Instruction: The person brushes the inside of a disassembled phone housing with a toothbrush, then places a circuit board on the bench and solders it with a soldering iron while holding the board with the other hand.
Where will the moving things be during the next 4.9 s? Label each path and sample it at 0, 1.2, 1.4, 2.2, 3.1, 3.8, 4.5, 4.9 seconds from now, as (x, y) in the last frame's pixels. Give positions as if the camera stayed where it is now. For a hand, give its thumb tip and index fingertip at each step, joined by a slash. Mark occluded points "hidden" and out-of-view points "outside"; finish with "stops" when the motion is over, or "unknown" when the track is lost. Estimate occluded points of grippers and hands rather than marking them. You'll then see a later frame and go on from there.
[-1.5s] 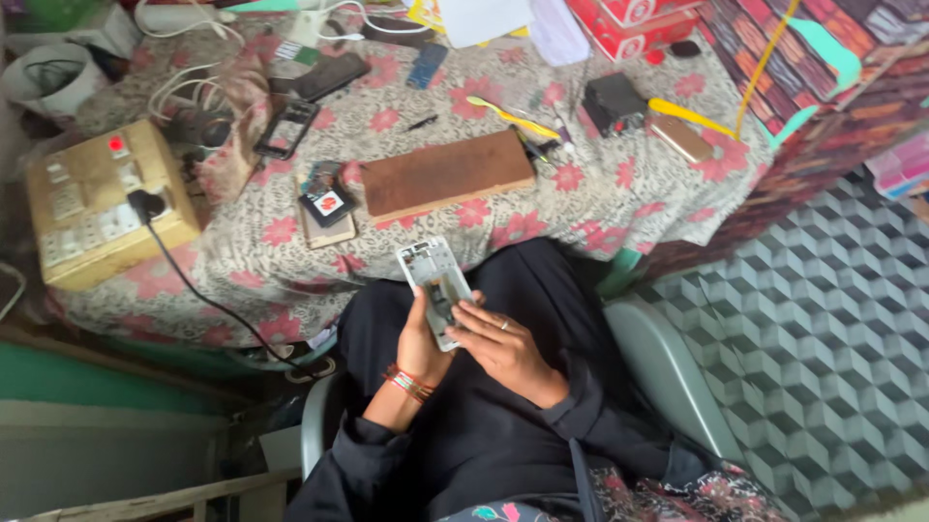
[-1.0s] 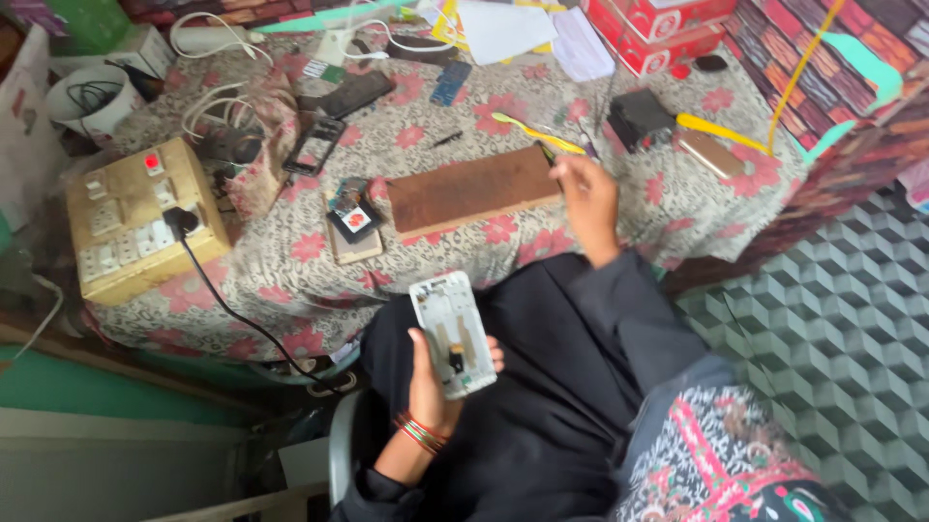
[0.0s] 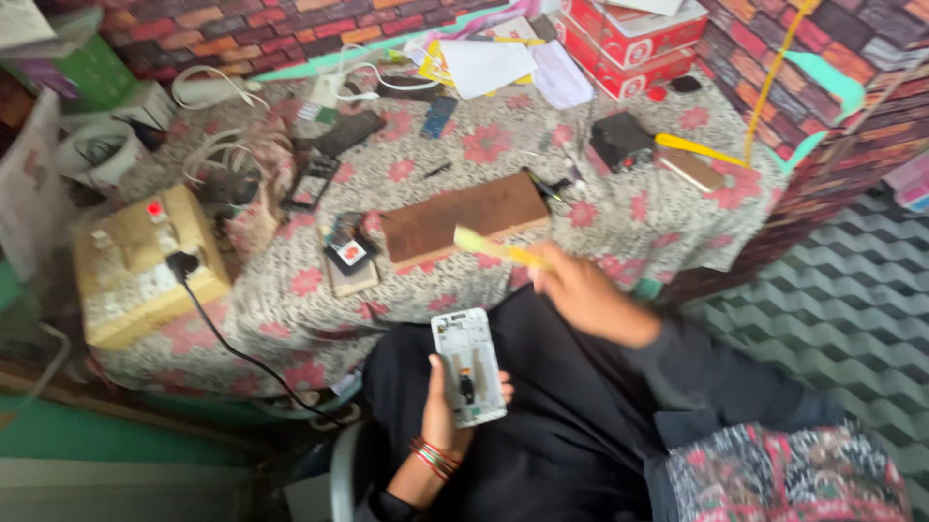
white phone housing: (469, 367) (490, 376) (464, 364) (454, 290) (409, 282) (443, 253) (491, 295) (490, 296)
yellow and green toothbrush: (515, 254) (550, 400) (548, 409) (536, 344) (521, 331) (513, 323) (520, 303) (525, 265)
left hand: (429, 356)/(490, 355) (446, 369)/(509, 362) (419, 361)/(489, 350) (407, 299)/(478, 275) (365, 304)/(414, 259) (394, 254)/(463, 233) (450, 287)/(509, 284) (446, 284)/(511, 287)
right hand: (539, 271)/(530, 253) (570, 400)/(569, 393) (571, 406)/(573, 399) (561, 347)/(557, 342) (536, 347)/(536, 353) (532, 339)/(529, 344) (548, 318)/(539, 296) (555, 287)/(543, 263)

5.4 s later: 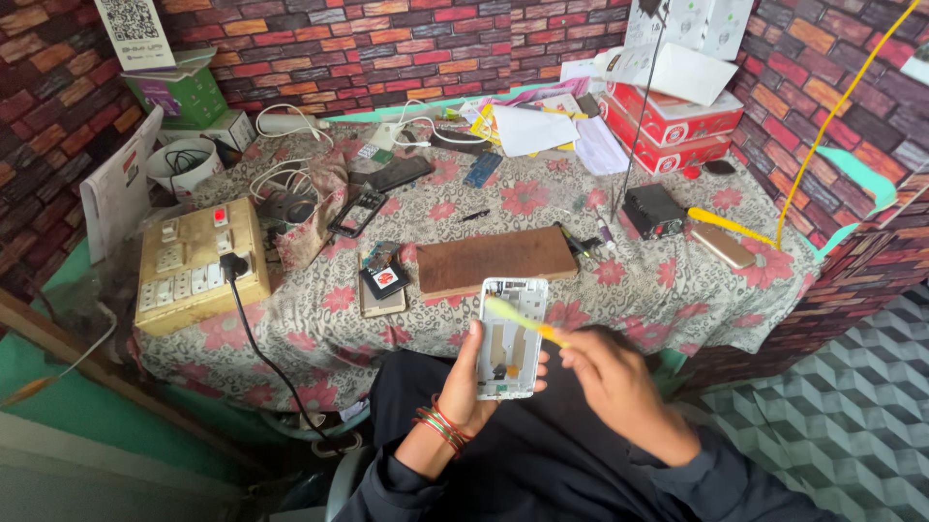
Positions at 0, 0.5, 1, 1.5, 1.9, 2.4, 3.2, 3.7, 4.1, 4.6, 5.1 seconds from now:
yellow and green toothbrush: (546, 331) (565, 331) (576, 325) (571, 330) (579, 325) (586, 320) (601, 317) (598, 318) (598, 320) (595, 321) (620, 314)
right hand: (574, 353)/(565, 329) (594, 349)/(586, 328) (601, 346)/(594, 328) (594, 350)/(589, 330) (602, 346)/(595, 325) (611, 344)/(605, 322) (626, 341)/(619, 321) (625, 341)/(617, 321) (630, 344)/(616, 324) (631, 344)/(616, 326) (646, 336)/(633, 315)

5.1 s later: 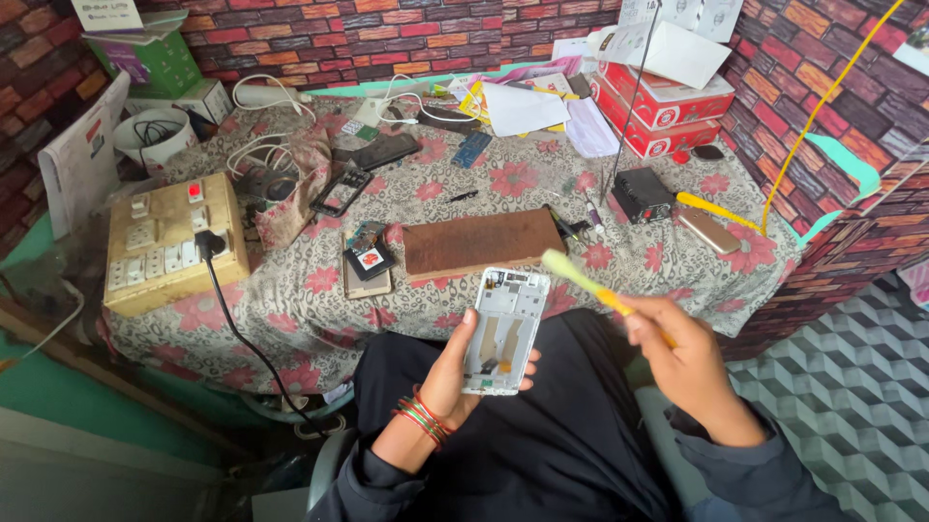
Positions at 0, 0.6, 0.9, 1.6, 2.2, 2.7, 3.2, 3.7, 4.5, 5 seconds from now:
yellow and green toothbrush: (607, 297) (616, 284) (620, 280) (622, 277) (568, 326) (584, 309) (562, 330) (551, 344) (564, 330) (558, 334)
right hand: (632, 319)/(620, 299) (640, 311)/(629, 292) (646, 309)/(638, 288) (646, 307)/(637, 285) (600, 351)/(586, 328) (610, 339)/(601, 314) (595, 351)/(582, 330) (586, 364)/(564, 342) (597, 348)/(579, 327) (585, 352)/(570, 333)

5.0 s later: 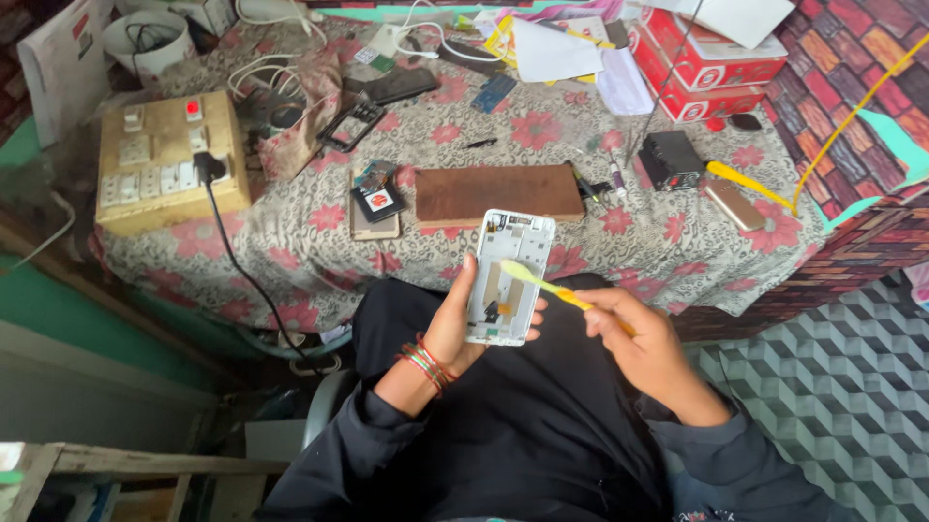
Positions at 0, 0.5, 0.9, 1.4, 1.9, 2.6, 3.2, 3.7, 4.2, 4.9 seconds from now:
white phone housing: (509, 277) (496, 263) (483, 258) (481, 258) (483, 259) (477, 254) (490, 265) (503, 274) (509, 278) (512, 281)
yellow and green toothbrush: (568, 296) (565, 305) (570, 307) (572, 325) (551, 328) (565, 318) (534, 339) (502, 395) (492, 397) (490, 396)
left hand: (463, 255)/(531, 277) (449, 247)/(514, 252) (438, 243)/(501, 245) (432, 243)/(504, 246) (436, 244)/(506, 246) (431, 239)/(502, 244) (439, 247)/(515, 258) (454, 255)/(527, 267) (461, 260)/(532, 272) (465, 263)/(534, 278)
right hand: (593, 316)/(581, 296) (599, 321)/(581, 301) (601, 321)/(584, 304) (603, 334)/(584, 319) (581, 335)/(564, 323) (597, 328)/(578, 314) (566, 348)/(550, 334) (529, 399)/(509, 345) (516, 402)/(503, 333) (517, 399)/(501, 335)

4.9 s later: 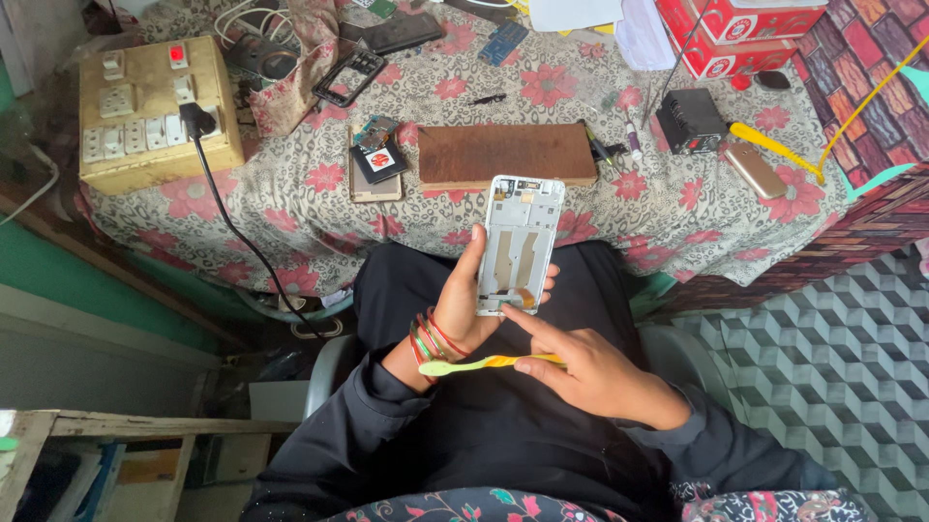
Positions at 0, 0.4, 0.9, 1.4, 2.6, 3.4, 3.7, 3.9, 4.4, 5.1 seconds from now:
white phone housing: (520, 246) (518, 244) (501, 235) (509, 239) (538, 266) (538, 268) (537, 267) (538, 269) (538, 269) (526, 258)
yellow and green toothbrush: (495, 362) (517, 354) (568, 309) (564, 306) (575, 288) (560, 309) (587, 273) (557, 316) (556, 310) (589, 272)
left hand: (471, 227)/(542, 244) (466, 224)/(540, 239) (449, 213)/(529, 224) (458, 216)/(533, 229) (496, 238)/(555, 263) (496, 238)/(553, 262) (495, 237)/(556, 266) (496, 238)/(552, 262) (486, 232)/(551, 259) (478, 225)/(545, 250)
right hand: (522, 366)/(507, 302) (543, 359)/(522, 319) (590, 320)/(583, 306) (589, 318)/(583, 305) (603, 300)/(595, 287) (586, 320)/(580, 309) (612, 287)/(607, 275) (583, 324)/(574, 314) (582, 320)/(573, 312) (613, 288)/(606, 277)

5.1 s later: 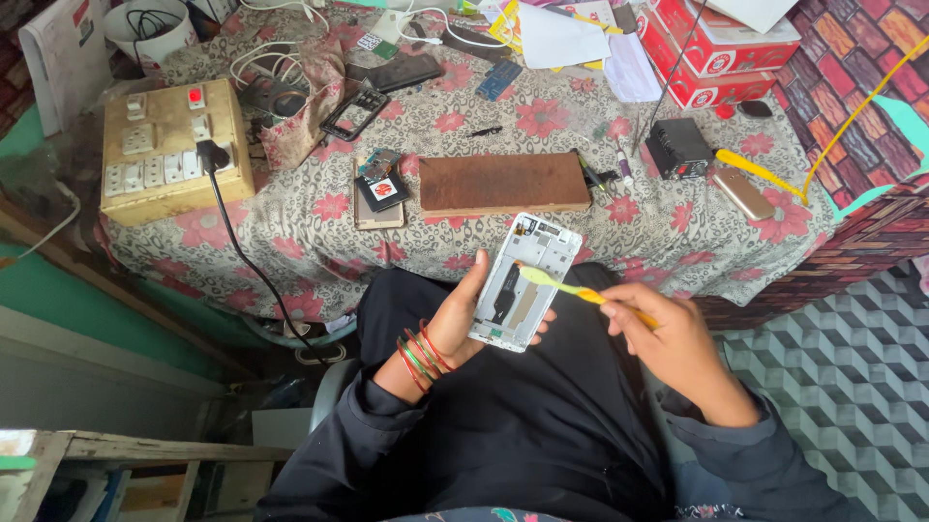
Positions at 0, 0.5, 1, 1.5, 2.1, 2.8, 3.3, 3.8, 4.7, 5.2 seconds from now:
white phone housing: (524, 281) (523, 284) (521, 279) (522, 279) (522, 278) (538, 290) (543, 299) (540, 299) (532, 287) (543, 299)
yellow and green toothbrush: (586, 294) (585, 302) (586, 304) (584, 314) (617, 287) (600, 297) (607, 289) (608, 286) (626, 278) (634, 265)
left hand: (478, 250)/(543, 273) (486, 256)/(543, 277) (484, 253)/(541, 277) (484, 254)/(539, 276) (484, 255)/(538, 276) (504, 271)/(547, 300) (513, 281)/(553, 314) (507, 279)/(549, 310) (497, 270)/(543, 296) (509, 281)/(552, 313)
right hand: (610, 310)/(603, 299) (615, 318)/(604, 307) (611, 321)/(602, 310) (610, 328)/(602, 318) (642, 303)/(632, 290) (625, 312)/(619, 302) (630, 302)/(622, 296) (633, 300)/(628, 290) (647, 292)/(643, 283) (656, 286)/(651, 272)

